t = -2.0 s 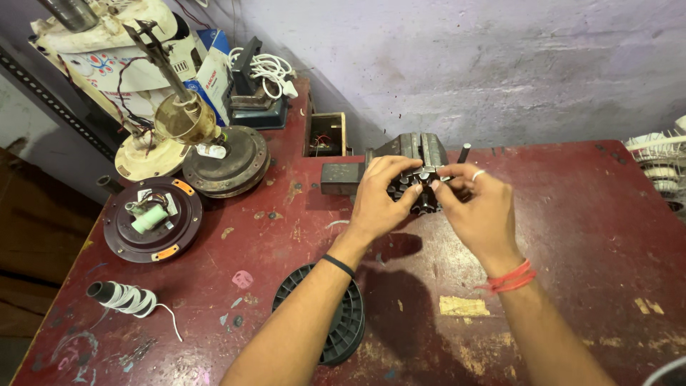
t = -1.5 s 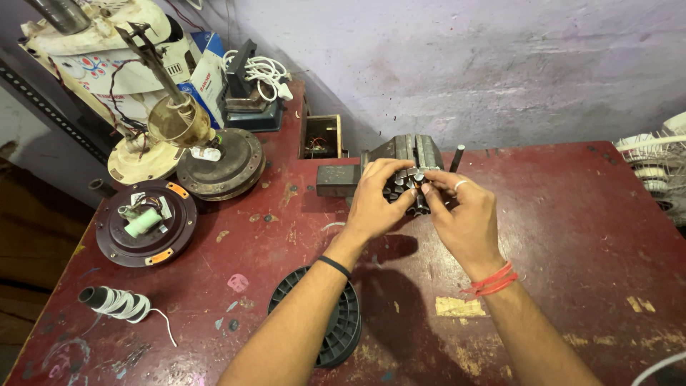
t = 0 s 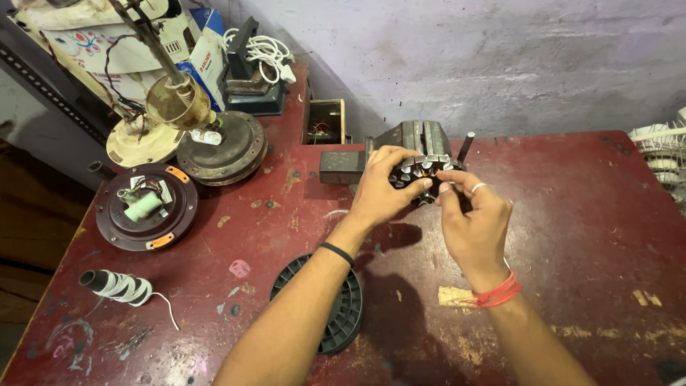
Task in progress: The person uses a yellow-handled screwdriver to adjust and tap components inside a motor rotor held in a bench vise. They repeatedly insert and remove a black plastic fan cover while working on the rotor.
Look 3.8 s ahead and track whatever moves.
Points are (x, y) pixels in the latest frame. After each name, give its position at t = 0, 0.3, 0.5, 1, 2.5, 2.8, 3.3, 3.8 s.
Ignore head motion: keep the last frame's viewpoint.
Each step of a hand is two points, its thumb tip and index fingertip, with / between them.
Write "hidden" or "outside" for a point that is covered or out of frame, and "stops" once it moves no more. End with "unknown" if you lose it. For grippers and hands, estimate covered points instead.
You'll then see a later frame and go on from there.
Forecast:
left hand: (427, 184)/(418, 156) (427, 187)/(418, 156) (427, 186)/(417, 157) (428, 181)/(418, 156) (430, 195)/(427, 182) (428, 184)/(417, 172) (423, 175)/(422, 152) (413, 183)/(418, 155)
right hand: (446, 185)/(442, 174) (439, 190)/(440, 184) (436, 202)/(437, 197) (431, 192)/(435, 186) (433, 288)/(428, 295) (466, 212)/(462, 219) (454, 190)/(452, 197) (444, 205)/(442, 220)

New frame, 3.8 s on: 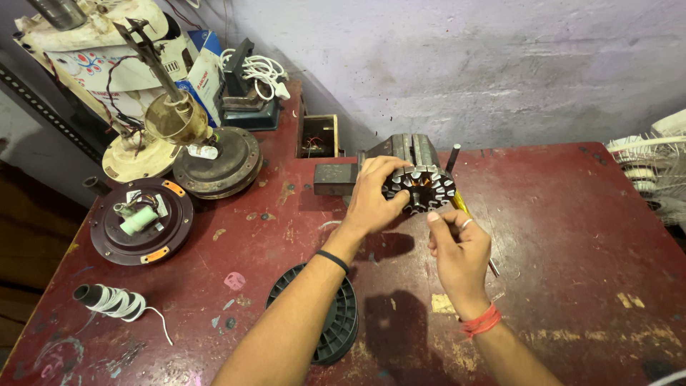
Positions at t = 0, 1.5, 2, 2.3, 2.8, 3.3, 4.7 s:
thin copper wire strand: hidden (396, 228) (391, 247) (388, 259) (389, 245) hidden hidden
left hand: (403, 194)/(406, 167) (396, 193)/(416, 162) (423, 209)/(421, 196) (418, 198)/(409, 177) (406, 189)/(413, 171) (406, 184)/(412, 165) (401, 171)/(412, 161)
right hand: (432, 215)/(430, 229) (416, 226)/(412, 218) (430, 247)/(423, 243) (435, 191)/(433, 185) (427, 178)/(431, 175) (421, 177)/(428, 174) (413, 194)/(408, 194)

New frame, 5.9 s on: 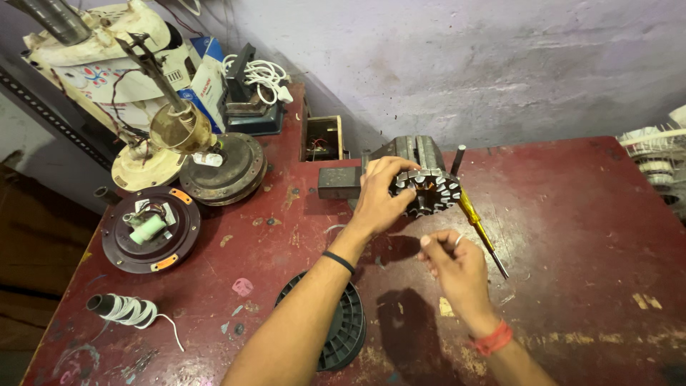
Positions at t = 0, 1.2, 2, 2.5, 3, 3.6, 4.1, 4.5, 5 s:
black plastic spool of copper wire: (323, 320) (323, 320) (312, 261) (277, 289) (320, 257) (287, 308) (299, 319) (306, 306) (306, 306)
left hand: (411, 194)/(415, 172) (378, 295)/(373, 215) (298, 289)/(260, 229) (308, 302)/(255, 239) (311, 274)/(261, 236) (235, 325)/(255, 253) (332, 322)/(265, 267) (372, 254)/(328, 192) (409, 198)/(422, 163)
right hand: (426, 241)/(423, 245) (416, 352)/(407, 330) (409, 310)/(403, 299) (457, 307)/(468, 309) (412, 345)/(405, 259) (515, 243)/(517, 262) (520, 354)/(532, 362) (514, 242)/(505, 235) (425, 207)/(431, 200)

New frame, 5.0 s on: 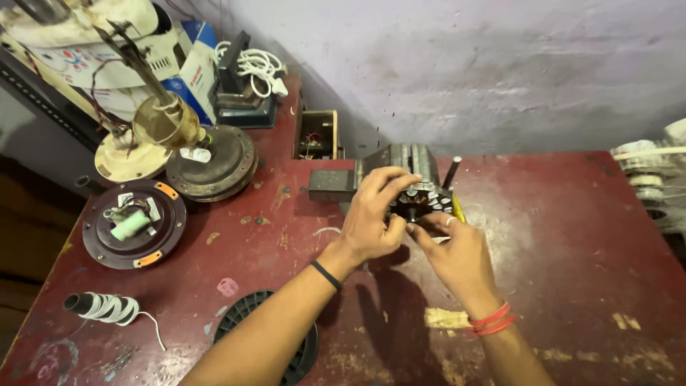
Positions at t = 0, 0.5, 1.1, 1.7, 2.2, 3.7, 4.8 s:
left hand: (393, 218)/(413, 180) (406, 234)/(411, 222) (408, 211)/(397, 215) (413, 219)/(403, 217) (411, 221)/(401, 218) (444, 303)/(434, 333) (429, 321)/(411, 341)
right hand: (414, 229)/(424, 221) (422, 269)/(420, 262) (421, 177)/(420, 172) (430, 166)/(430, 167) (423, 164)/(422, 164) (419, 168)/(422, 175) (415, 235)/(410, 192)

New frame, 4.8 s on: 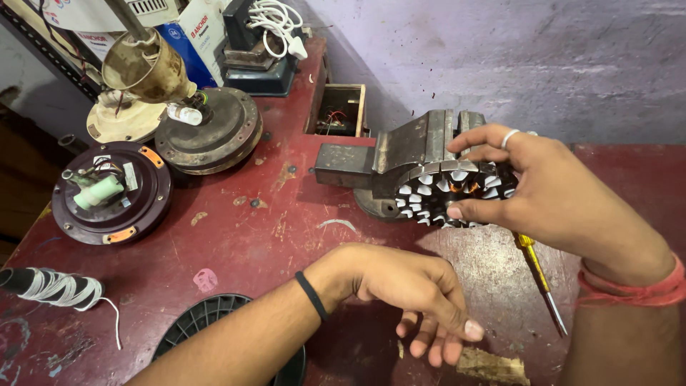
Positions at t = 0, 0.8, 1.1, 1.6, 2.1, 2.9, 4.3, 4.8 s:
left hand: (476, 336)/(447, 359) (448, 376)/(417, 384) (442, 384)/outside (513, 287)/(499, 306) (500, 261)/(488, 278) (522, 298)/(502, 283) (504, 243)/(463, 249) (496, 241)/(455, 262)
right hand: (457, 215)/(450, 157) (450, 185)/(448, 144) (444, 182)/(446, 142) (453, 195)/(450, 148) (452, 201)/(449, 157) (444, 205)/(440, 159) (466, 197)/(463, 178) (459, 196)/(453, 168)

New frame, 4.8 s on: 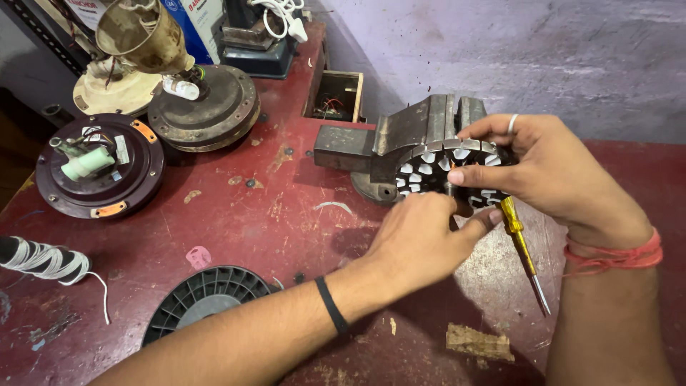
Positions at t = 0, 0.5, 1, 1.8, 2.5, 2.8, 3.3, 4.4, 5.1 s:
thin copper wire strand: hidden hidden hidden hidden (449, 284) (414, 302) (396, 338) (479, 216) (467, 155)
left hand: (496, 221)/(453, 243) (494, 227)/(493, 241) (509, 233)/(491, 221) (499, 259)/(504, 276) (490, 246)/(467, 275) (480, 258)/(444, 275) (475, 291)/(441, 301) (472, 241)/(453, 251) (458, 163)/(454, 164)
right hand: (461, 178)/(456, 151) (453, 182)/(457, 173) (466, 161)/(455, 161) (457, 184)/(450, 133) (458, 180)/(450, 134) (460, 181)/(454, 136) (466, 179)/(463, 133) (497, 217)/(494, 218) (483, 133)/(481, 125)

